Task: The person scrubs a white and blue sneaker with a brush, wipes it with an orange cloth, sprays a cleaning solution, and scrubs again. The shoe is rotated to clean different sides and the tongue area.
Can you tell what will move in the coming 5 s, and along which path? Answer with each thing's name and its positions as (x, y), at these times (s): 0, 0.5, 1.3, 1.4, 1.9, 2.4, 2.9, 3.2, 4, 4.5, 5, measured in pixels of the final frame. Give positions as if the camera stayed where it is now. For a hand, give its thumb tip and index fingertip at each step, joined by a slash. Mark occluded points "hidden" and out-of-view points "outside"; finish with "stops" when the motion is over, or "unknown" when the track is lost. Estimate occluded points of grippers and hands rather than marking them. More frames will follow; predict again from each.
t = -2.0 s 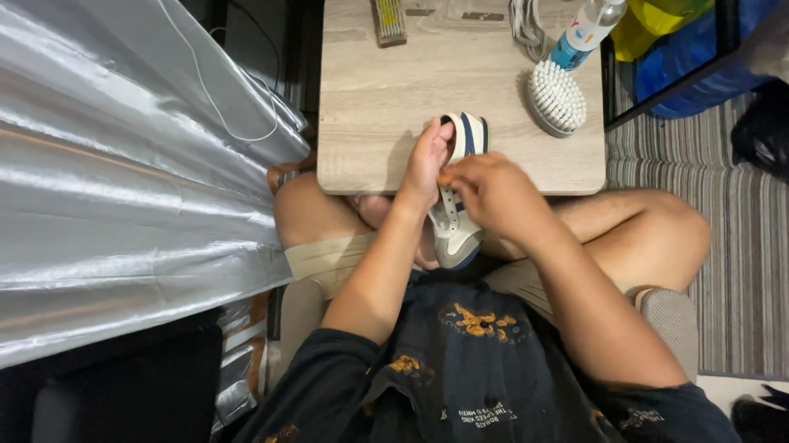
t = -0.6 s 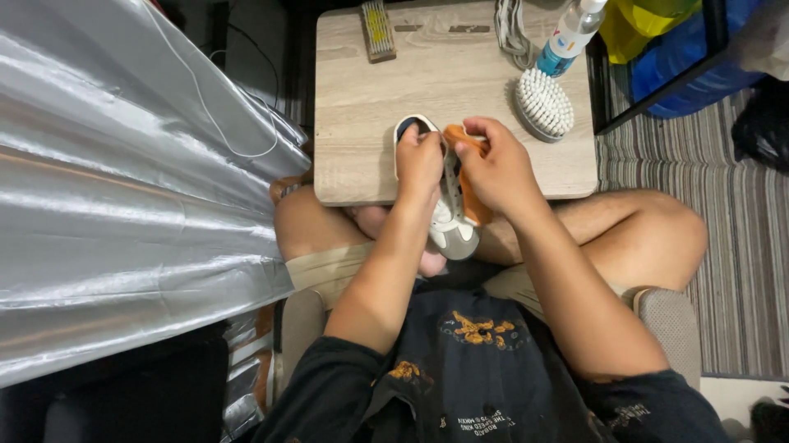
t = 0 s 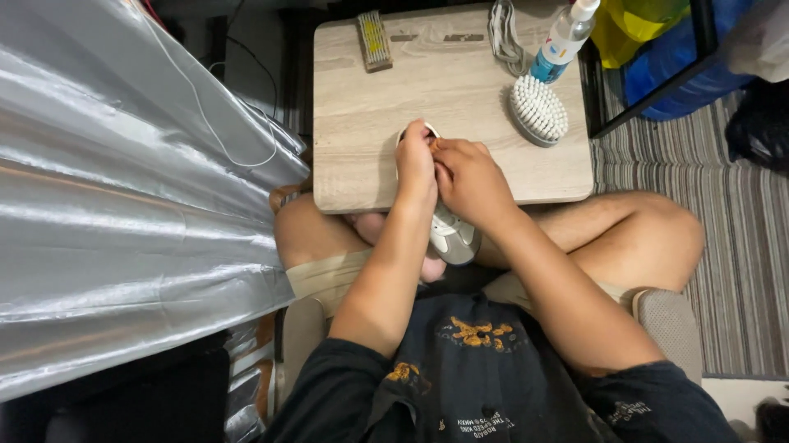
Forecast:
white and blue sneaker: (445, 212) (444, 199) (446, 207) (445, 209) (448, 199) (444, 214) (449, 196) (444, 205) (435, 196) (427, 183) (427, 181)
orange cloth: (436, 146) (465, 157) (448, 149) (450, 163) (428, 117) (448, 152) (425, 114) (435, 134) (507, 184) (466, 120) (483, 136)
left hand: (426, 119)/(437, 130) (432, 121)/(440, 133) (425, 123)/(441, 131) (424, 121)/(438, 130) (428, 119)/(441, 124) (427, 120)/(442, 129) (426, 115)/(439, 121) (428, 116)/(440, 124) (421, 123)/(430, 133) (424, 147)/(430, 127) (418, 134)/(421, 126)
right hand: (435, 167)/(429, 155) (465, 117)/(463, 99) (451, 164)/(447, 154) (447, 181)/(442, 174) (432, 127)/(427, 116) (443, 174)/(441, 161) (430, 124)/(424, 112) (441, 152)/(436, 140) (512, 176)/(522, 149) (466, 151)/(473, 112) (442, 181)/(447, 164)

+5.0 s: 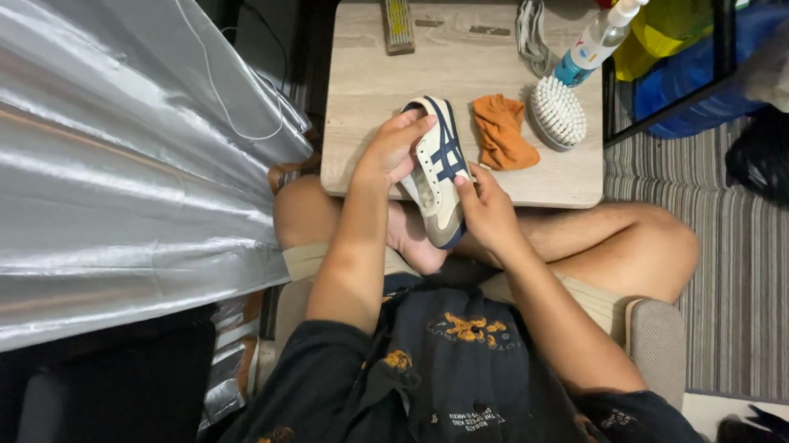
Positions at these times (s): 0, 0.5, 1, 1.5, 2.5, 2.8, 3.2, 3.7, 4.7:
white and blue sneaker: (439, 171) (441, 160) (437, 169) (431, 175) (424, 156) (430, 157) (428, 168) stops
spray bottle with blue label: (590, 49) (590, 49) (590, 49) (590, 49) (589, 41) (588, 141) (502, 236) (503, 238) (510, 204)
left hand: (435, 121)/(438, 114) (439, 133)/(438, 129) (431, 120)/(425, 148) (436, 121)/(408, 146) (415, 118)/(396, 137) (421, 120)/(396, 139) (424, 133)/(415, 149) (422, 133)/(403, 149) (423, 134)/(411, 149)
right hand: (456, 172)/(461, 155) (457, 177)/(472, 152) (433, 203)/(437, 171) (440, 196)/(437, 162) (608, 15)/outside (601, 94)/(603, 57) (472, 208)/(455, 197) (470, 205)/(459, 204) (458, 172)/(467, 182)

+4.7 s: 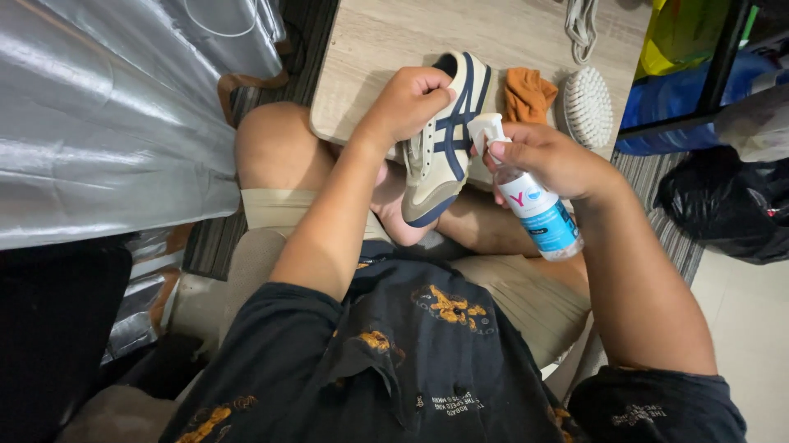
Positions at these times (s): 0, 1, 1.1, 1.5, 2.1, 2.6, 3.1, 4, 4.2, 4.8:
white and blue sneaker: (443, 138) (443, 138) (443, 138) (444, 138) (443, 141) (441, 137) (443, 137) (450, 123) (450, 124) (441, 126)
spray bottle with blue label: (530, 199) (528, 177) (527, 177) (544, 157) (687, 27) (661, 20) stops
white oval scrub brush: (587, 108) (587, 108) (587, 108) (587, 108) (587, 108) (587, 108) (587, 106) (493, 116) (487, 133) (451, 76)
left hand: (450, 92)/(433, 108) (451, 92)/(432, 109) (452, 93)/(432, 108) (450, 93)/(433, 109) (449, 87)/(421, 111) (445, 83)/(424, 109) (438, 92)/(441, 104) (439, 86)/(440, 97) (441, 88)/(444, 96) (440, 94)/(454, 82)
right hand: (490, 153)/(493, 165) (487, 121)/(484, 137) (487, 122)/(484, 138) (517, 101)/(506, 103) outside outside (581, 105)/(619, 91) (495, 155)/(514, 105) (469, 186)/(494, 118) (444, 117)/(455, 75)

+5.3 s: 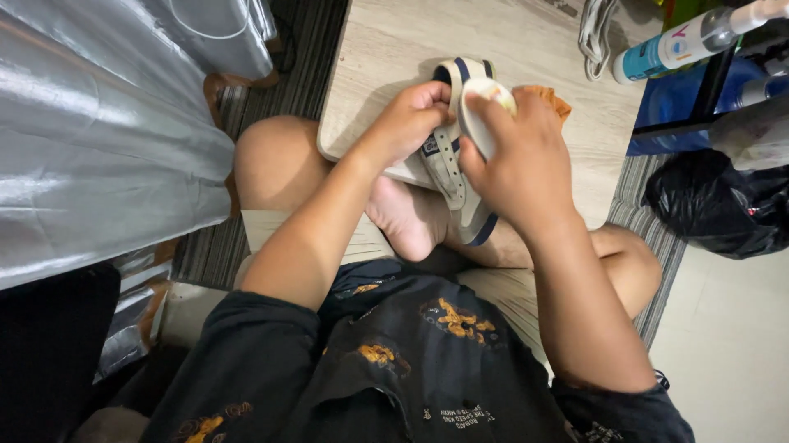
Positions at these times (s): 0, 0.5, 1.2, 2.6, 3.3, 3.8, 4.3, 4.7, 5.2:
white and blue sneaker: (456, 150) (469, 149) (462, 148) (461, 145) (471, 140) (462, 150) (469, 141) (472, 144) (468, 151)
white oval scrub brush: (486, 117) (520, 192) (485, 109) (488, 110) (515, 170) (471, 77) (516, 165) (522, 171) (487, 96)
left hand: (452, 114)/(463, 108) (459, 116)/(467, 115) (454, 103)/(462, 104) (458, 100)/(465, 103) (460, 101)/(468, 98) (461, 100)/(466, 104) (457, 100)/(446, 115) (466, 109)/(464, 127) (455, 129)/(464, 126)
right hand: (464, 142)/(473, 98) (500, 217)/(506, 170) (472, 139)/(476, 86) (475, 140)/(476, 92) (499, 198)/(504, 148) (456, 104)/(468, 54) (507, 196)/(509, 142) (515, 202)/(512, 149) (472, 124)/(477, 71)

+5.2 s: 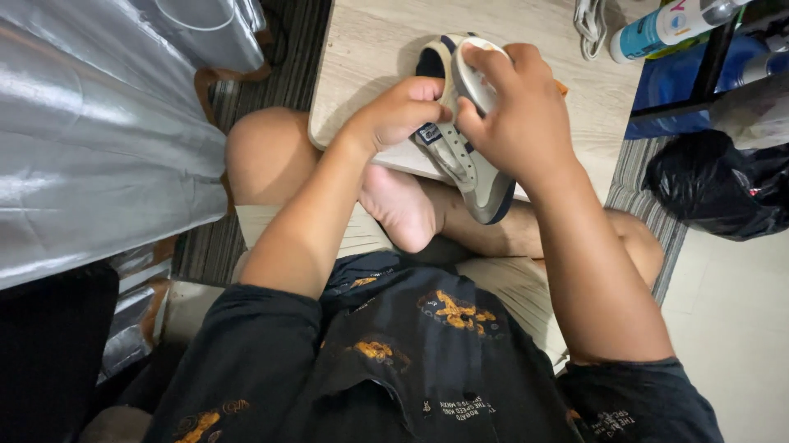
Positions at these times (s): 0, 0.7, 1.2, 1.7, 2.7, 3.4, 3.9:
white oval scrub brush: (478, 76) (537, 179) (521, 158) (509, 138) (565, 171) (557, 165) (554, 159)
left hand: (450, 116)/(458, 113) (451, 115)/(464, 105) (468, 145)/(480, 133) (468, 143)/(478, 132) (466, 144)/(479, 129) (465, 144)/(477, 128) (463, 143)/(473, 127)
right hand: (466, 109)/(469, 53) (524, 209)/(528, 155) (501, 190)/(509, 141) (495, 169)/(497, 124) (548, 202)/(555, 156) (536, 196)/(547, 149) (537, 195)/(542, 147)

